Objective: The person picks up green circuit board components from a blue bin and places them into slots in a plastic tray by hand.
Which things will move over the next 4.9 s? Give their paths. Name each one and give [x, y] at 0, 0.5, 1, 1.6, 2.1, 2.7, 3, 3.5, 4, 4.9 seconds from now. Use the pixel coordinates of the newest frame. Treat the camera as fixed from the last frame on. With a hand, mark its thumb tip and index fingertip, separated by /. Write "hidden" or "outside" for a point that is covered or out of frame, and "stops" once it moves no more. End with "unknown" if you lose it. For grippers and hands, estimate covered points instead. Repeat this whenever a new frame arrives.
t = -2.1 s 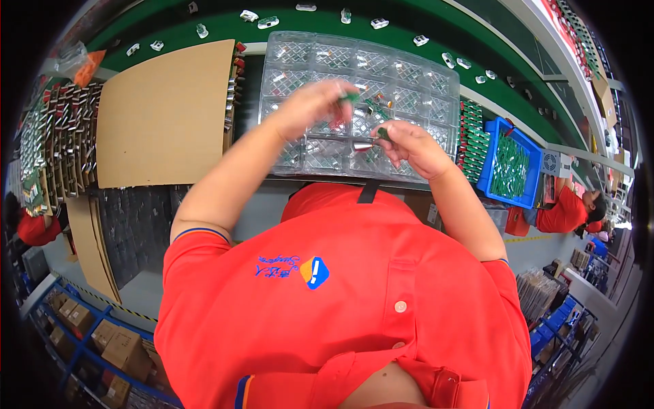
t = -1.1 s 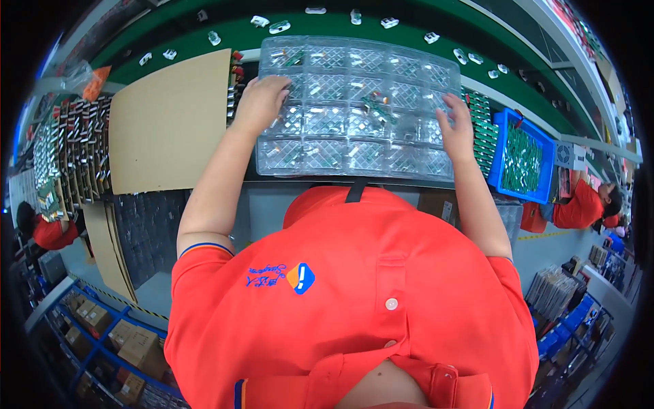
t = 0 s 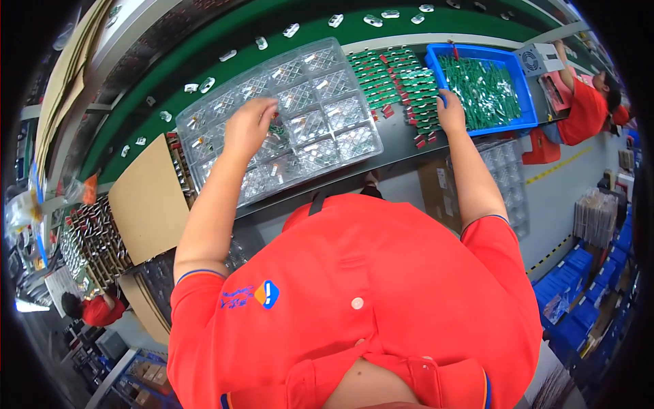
green circuit board panel: [420, 104] [415, 100] [403, 106] [423, 97] [286, 130] [269, 157] [264, 168] [288, 153] [281, 147] [296, 143]
bunch of small green circuit boards: [274, 129] [274, 130] [213, 40] hidden hidden hidden hidden hidden hidden hidden
small green circuit board: hidden hidden hidden hidden hidden hidden [220, 165] [224, 189] [225, 200] [225, 200]
small green circuit board: hidden hidden hidden hidden hidden hidden hidden hidden [253, 154] [254, 185]
left hand: [272, 111]/[274, 104] [267, 136]/[280, 110] [208, 39]/[217, 31] outside [225, 144]/[237, 124] [209, 171]/[206, 157] [222, 172]/[225, 152] [233, 192]/[222, 180] [235, 176]/[241, 153] [246, 155]/[266, 143]
right hand: [438, 98]/[442, 91] [421, 97]/[434, 93] [419, 90]/[419, 92] [456, 94]/[456, 98] [304, 104]/[296, 103] [258, 138]/[267, 142] [250, 144]/[263, 149] [267, 127]/[279, 133] [265, 116]/[270, 124] [279, 97]/[278, 108]

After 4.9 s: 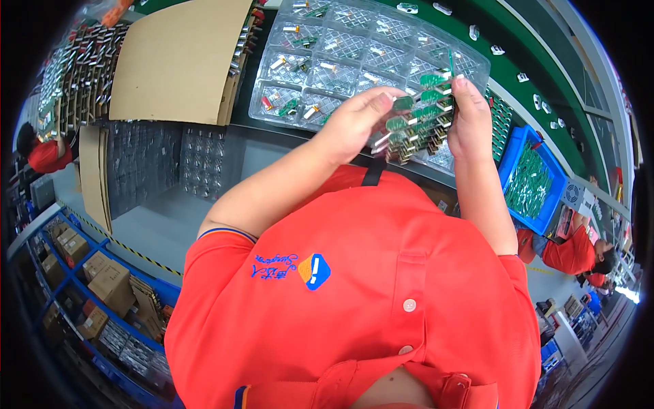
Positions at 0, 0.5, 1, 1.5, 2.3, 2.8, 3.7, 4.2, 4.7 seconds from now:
green circuit board panel: [422, 121] [431, 107] [432, 104] [418, 105] [444, 112] [449, 114] [468, 129] [454, 109] [448, 114]
small green circuit board: [401, 102] [335, 78] stops
small green circuit board: hidden [412, 97] [346, 41] stops
left hand: [388, 94]/[409, 99] [404, 97]/[414, 94] [359, 61]/[369, 48] [391, 88]/[402, 99] [418, 115]/[422, 117] [421, 73]/[432, 89] [349, 20]/[350, 11] [413, 71]/[413, 79] [415, 80]/[422, 87]
right hand: [458, 79]/[444, 83] [467, 86]/[456, 85] [479, 90]/[466, 82] [465, 87]/[449, 81] [487, 97]/[469, 86] [477, 119]/[460, 108] [488, 140]/[475, 130] [477, 120]/[464, 110] [474, 119]/[458, 106]

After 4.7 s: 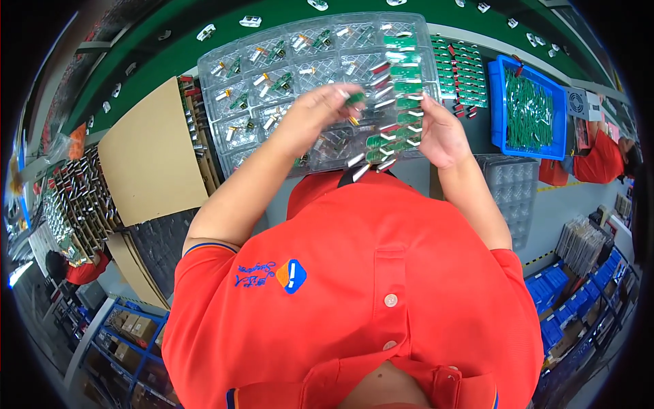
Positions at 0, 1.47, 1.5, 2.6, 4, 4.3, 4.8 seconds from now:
green circuit board panel: [399, 104] [411, 118] [411, 121] [418, 165] [427, 149] [427, 146] [450, 142]
left hand: [343, 94]/[358, 93] [348, 165]/[352, 146] [345, 163]/[347, 141] [396, 117]/[409, 120] [416, 109]/[427, 117] [382, 44]/[384, 31] [429, 81]/[435, 92]
right hand: [427, 95]/[405, 90] [431, 126]/[415, 116] [432, 130]/[417, 119] [431, 144]/[418, 136] [438, 129]/[433, 130] [443, 128]/[438, 127] [462, 119]/[455, 115]

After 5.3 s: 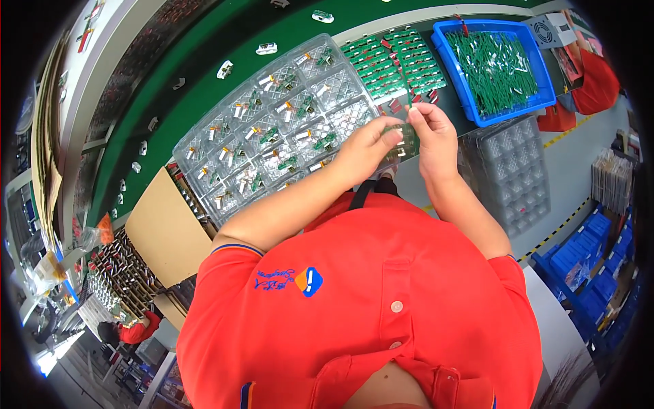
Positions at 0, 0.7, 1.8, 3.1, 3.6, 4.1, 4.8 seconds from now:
green circuit board panel: [406, 131] [401, 114] [422, 129] hidden hidden hidden hidden
left hand: [397, 130]/[403, 130] [399, 147]/[400, 137] [394, 162]/[400, 159] [550, 319]/[590, 288] [495, 292]/[540, 258] [416, 284]/[437, 233] [417, 343]/[442, 340]
right hand: [413, 110]/[410, 105] [404, 112]/[401, 109] [425, 125]/[418, 121] [561, 199]/[557, 192] [559, 277]/[558, 253] [423, 307]/[425, 311] [511, 233]/[510, 227]

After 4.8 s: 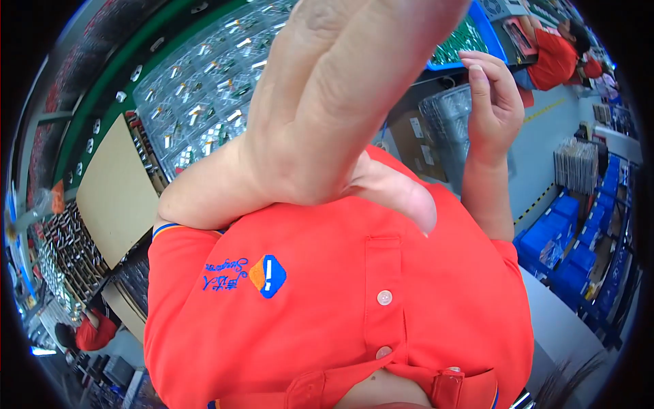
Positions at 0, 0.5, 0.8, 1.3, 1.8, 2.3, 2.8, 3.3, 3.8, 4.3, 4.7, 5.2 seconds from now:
clear plastic compartment tray: [455, 128] [455, 128] [455, 128] [455, 128] [464, 142] [456, 142] stops
left hand: [411, 158]/[426, 12] [535, 155]/[566, 57] [559, 154]/[588, 65] [576, 124]/[569, 90] [454, 92]/[449, 87] [438, 93]/[434, 91] stops
right hand: [474, 68]/[471, 63] [531, 119]/[525, 113] [534, 112]/[529, 107] [527, 126]/[523, 125] [478, 199]/[476, 203] [474, 195]/[475, 199] [476, 196]/[477, 199] [478, 197]/[479, 197] [480, 197]/[479, 196] [483, 197]/[481, 194] stops

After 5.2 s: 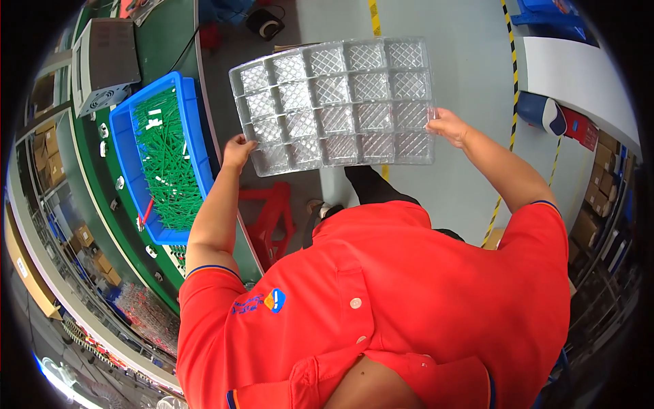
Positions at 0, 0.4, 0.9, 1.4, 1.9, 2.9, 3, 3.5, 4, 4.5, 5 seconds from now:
clear plastic compartment tray: [333, 104] [333, 103] [336, 104] [336, 103] [333, 105] [238, 333] [240, 335] [235, 305] [238, 317] stops
left hand: [255, 144]/[253, 140] [255, 142]/[253, 139] [257, 140]/[254, 141] [254, 140]/[248, 140] [244, 137]/[241, 137] [264, 364]/[266, 354] [264, 363]/[267, 354] unknown
right hand: [428, 124]/[425, 119] [429, 124]/[423, 117] [427, 121]/[422, 115] [428, 120]/[423, 115] [427, 118]/[422, 109] [204, 302]/[201, 289] [206, 307]/[203, 293] [204, 293]/[205, 282] [199, 289]/[193, 281] [202, 305]/[205, 301] [200, 312]/[202, 309]

